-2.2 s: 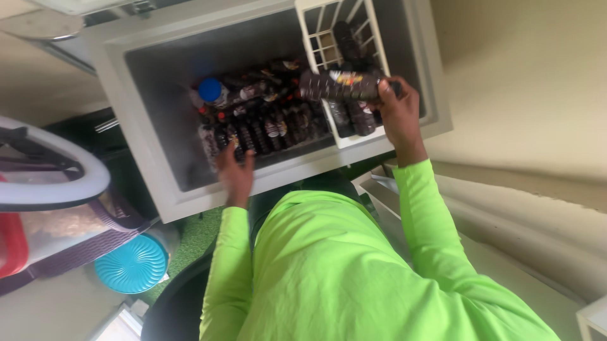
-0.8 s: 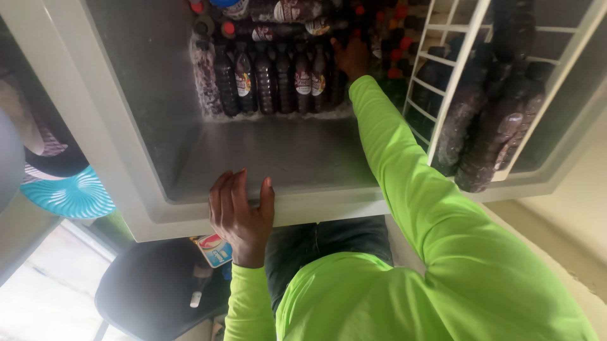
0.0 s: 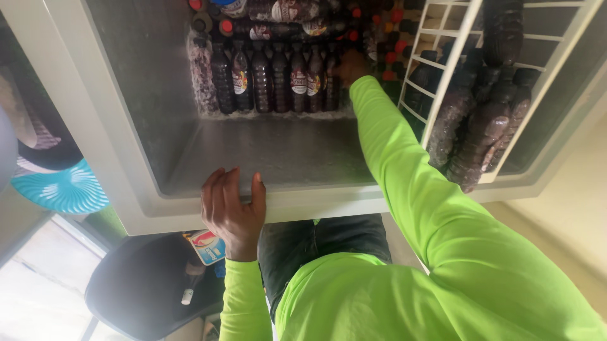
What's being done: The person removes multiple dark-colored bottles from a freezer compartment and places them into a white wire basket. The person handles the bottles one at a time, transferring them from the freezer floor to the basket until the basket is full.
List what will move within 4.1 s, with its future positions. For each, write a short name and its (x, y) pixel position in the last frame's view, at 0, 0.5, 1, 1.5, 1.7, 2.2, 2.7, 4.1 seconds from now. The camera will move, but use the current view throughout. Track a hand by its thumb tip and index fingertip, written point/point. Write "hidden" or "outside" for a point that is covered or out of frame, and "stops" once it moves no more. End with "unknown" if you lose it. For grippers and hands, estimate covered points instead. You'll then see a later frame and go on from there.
dark drink bottle with label: (503, 32) (503, 32) (503, 32) (493, 12) (497, 13) (509, 7) outside (490, 31)
left hand: (255, 172)/(238, 170) (258, 175)/(237, 172) (305, 172)/(277, 159) (346, 173)/(315, 157) (347, 171)/(314, 156) (347, 168)/(315, 157) stops
right hand: (330, 74)/(343, 66) (309, 106)/(312, 87) (571, 114)/(563, 107) (475, 38)/(498, 20) (469, 52)/(509, 23) outside (478, 56)/(468, 40) (584, 49)/(604, 29)

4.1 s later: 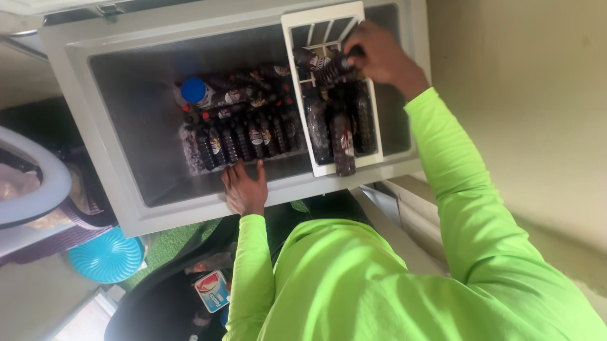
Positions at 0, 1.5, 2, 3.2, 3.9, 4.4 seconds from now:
dark drink bottle with label: (342, 140) (279, 105) (303, 116) (297, 131) (296, 128) (294, 126)
left hand: (259, 163)/(240, 161) (234, 167)/(212, 149) (217, 169)/(202, 164) (216, 173)/(202, 171) (219, 171)/(204, 169) (221, 173)/(208, 171)
right hand: (348, 64)/(348, 54) (261, 118)/(271, 111) (290, 117)/(302, 114) (297, 99)/(302, 96) (305, 108)/(307, 109) (261, 134)/(265, 128)

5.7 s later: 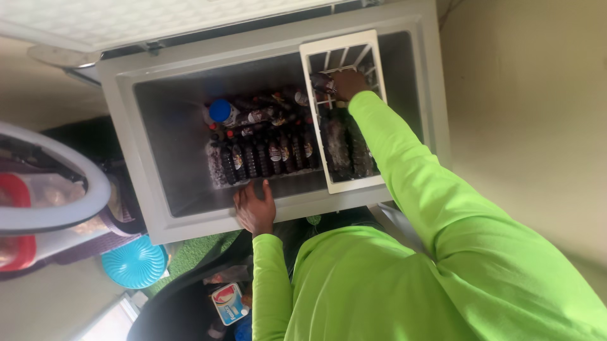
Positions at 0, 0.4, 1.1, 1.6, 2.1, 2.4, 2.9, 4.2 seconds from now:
dark drink bottle with label: (329, 83) (332, 80) (319, 156) (224, 147) (220, 159) (220, 158) hidden (218, 177)
left hand: (265, 181)/(252, 182) (266, 181)/(253, 183) (287, 189)/(274, 168) (226, 148)/(211, 138) (224, 154)/(219, 153) (233, 161)/(232, 163) (239, 167)/(237, 167) (267, 183)/(260, 172)
right hand: (338, 96)/(340, 83) (344, 90)/(344, 80) (313, 176)/(318, 162) (236, 184)/(244, 163) (253, 186)/(260, 175) (254, 185)/(261, 176) (247, 194)/(260, 190) (298, 187)/(293, 186)

